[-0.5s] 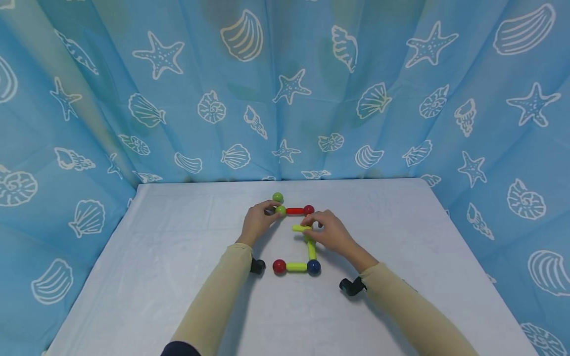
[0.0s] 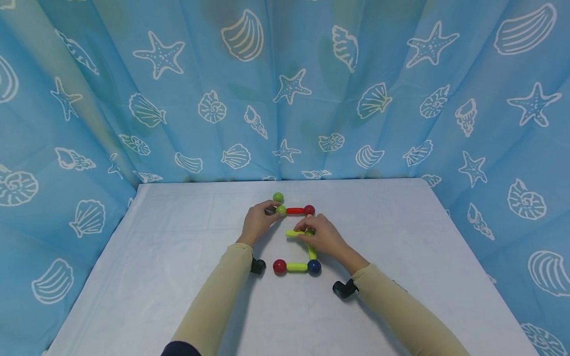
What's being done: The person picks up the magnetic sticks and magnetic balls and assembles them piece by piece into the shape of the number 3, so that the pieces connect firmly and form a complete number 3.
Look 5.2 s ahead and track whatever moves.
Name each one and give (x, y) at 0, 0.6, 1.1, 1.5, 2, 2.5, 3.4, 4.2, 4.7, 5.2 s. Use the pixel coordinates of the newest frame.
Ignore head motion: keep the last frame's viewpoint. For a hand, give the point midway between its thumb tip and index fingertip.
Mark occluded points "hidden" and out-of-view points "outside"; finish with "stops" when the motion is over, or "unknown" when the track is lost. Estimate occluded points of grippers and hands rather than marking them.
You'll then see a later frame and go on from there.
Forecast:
left hand: (286, 209) (286, 209) (286, 209) (286, 209) (286, 209) (286, 208) (276, 201) (283, 196) (283, 197) (278, 201)
right hand: (300, 232) (300, 233) (300, 233) (302, 231) (311, 232) stops

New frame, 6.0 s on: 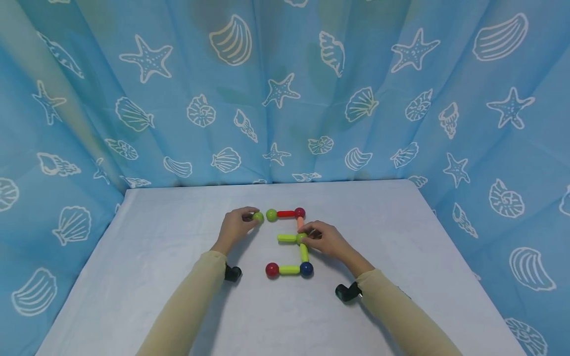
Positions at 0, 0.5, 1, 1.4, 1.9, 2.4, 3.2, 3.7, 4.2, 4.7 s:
green magnetic ball: (258, 218) (259, 226) (263, 234) (267, 238) (271, 238) (272, 239) (271, 239) (271, 239) (266, 239) (265, 239)
left hand: (264, 215) (265, 224) (269, 231) (273, 235) (276, 236) (277, 236) (277, 235) (277, 235) (273, 236) (271, 236)

